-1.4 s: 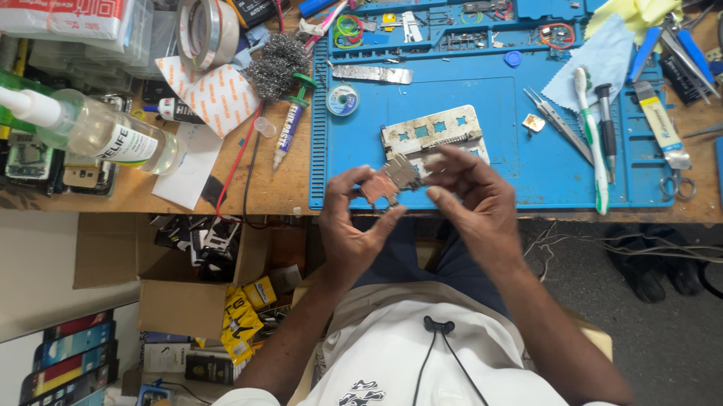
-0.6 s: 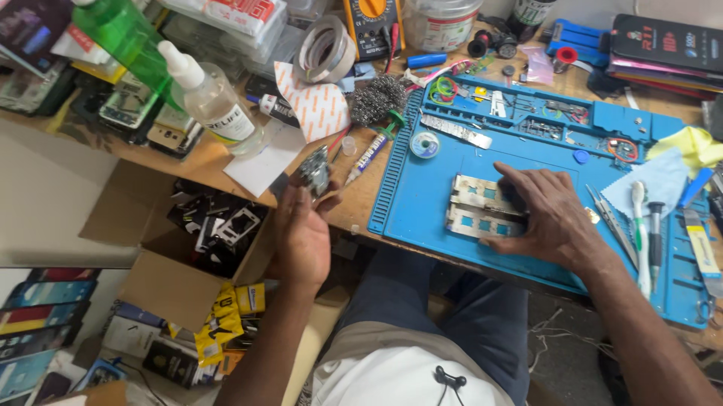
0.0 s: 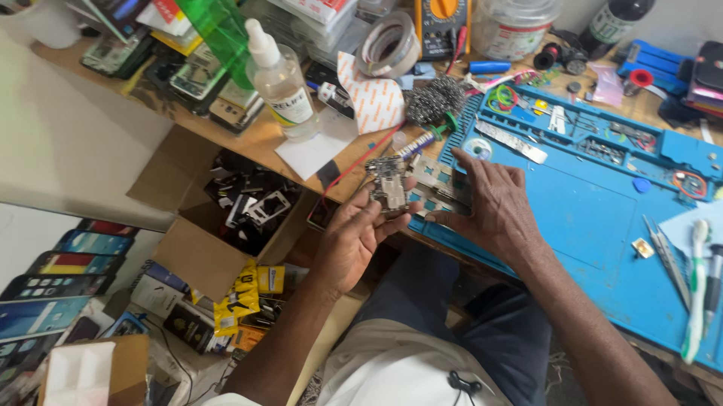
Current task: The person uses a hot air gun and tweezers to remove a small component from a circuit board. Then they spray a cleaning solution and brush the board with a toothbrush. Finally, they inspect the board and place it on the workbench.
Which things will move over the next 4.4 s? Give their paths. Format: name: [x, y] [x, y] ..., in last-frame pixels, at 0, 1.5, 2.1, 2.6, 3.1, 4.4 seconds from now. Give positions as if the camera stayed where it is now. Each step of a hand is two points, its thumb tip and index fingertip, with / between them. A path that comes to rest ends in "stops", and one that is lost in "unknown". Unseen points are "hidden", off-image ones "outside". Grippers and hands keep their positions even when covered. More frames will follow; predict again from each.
small phone circuit board: [390, 185] [544, 258] [546, 258] [542, 262] [541, 263] [536, 237]
metal circuit board holder: [441, 189] [419, 188] [427, 185] stops
left hand: [374, 202]/[395, 177] [452, 249]/[477, 209] [522, 271]/[547, 235] [518, 273]/[539, 238] [515, 277]/[538, 238] [514, 251]/[538, 208]
right hand: [434, 219]/[456, 148] [634, 390]/[610, 397] [631, 350]/[635, 354] [621, 312]/[632, 310] [619, 318]/[630, 317] [606, 287]/[617, 279]

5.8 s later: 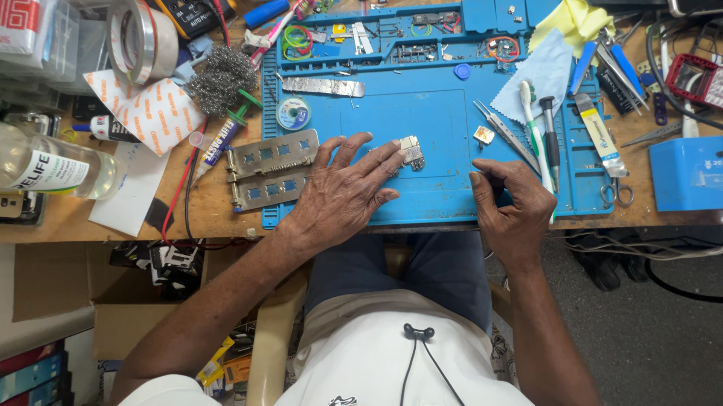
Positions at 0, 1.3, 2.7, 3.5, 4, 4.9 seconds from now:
left hand: [398, 198]/[399, 154] [395, 196]/[403, 151] [393, 201]/[414, 159] [384, 201]/[402, 156] [380, 184]/[395, 145] [401, 128]/[396, 124]

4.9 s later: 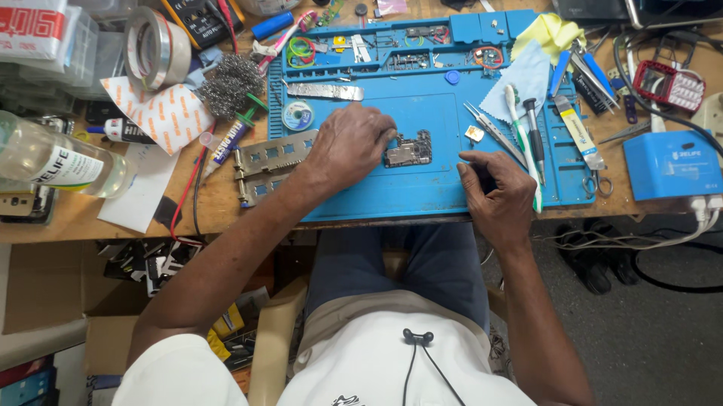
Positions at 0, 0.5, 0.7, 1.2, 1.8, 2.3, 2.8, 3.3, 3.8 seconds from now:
small phone circuit board: [408, 150] [407, 148] [407, 148] [407, 148] [407, 148] [407, 148] [410, 156] [408, 172] [404, 173]
left hand: [397, 129]/[391, 127] [336, 194]/[325, 136] [332, 195]/[320, 134] [396, 182]/[396, 118] [394, 179]/[398, 128] [294, 193]/[273, 127] [269, 205]/[247, 140] [357, 211]/[352, 151] [394, 198]/[391, 148]
right hand: [461, 165]/[466, 155] [487, 167]/[490, 175] [510, 172]/[498, 186] [487, 169]/[495, 165] [478, 170]/[489, 165] [446, 183]/[457, 141] [430, 175]/[428, 121] [427, 192]/[434, 140] [424, 198]/[432, 144]

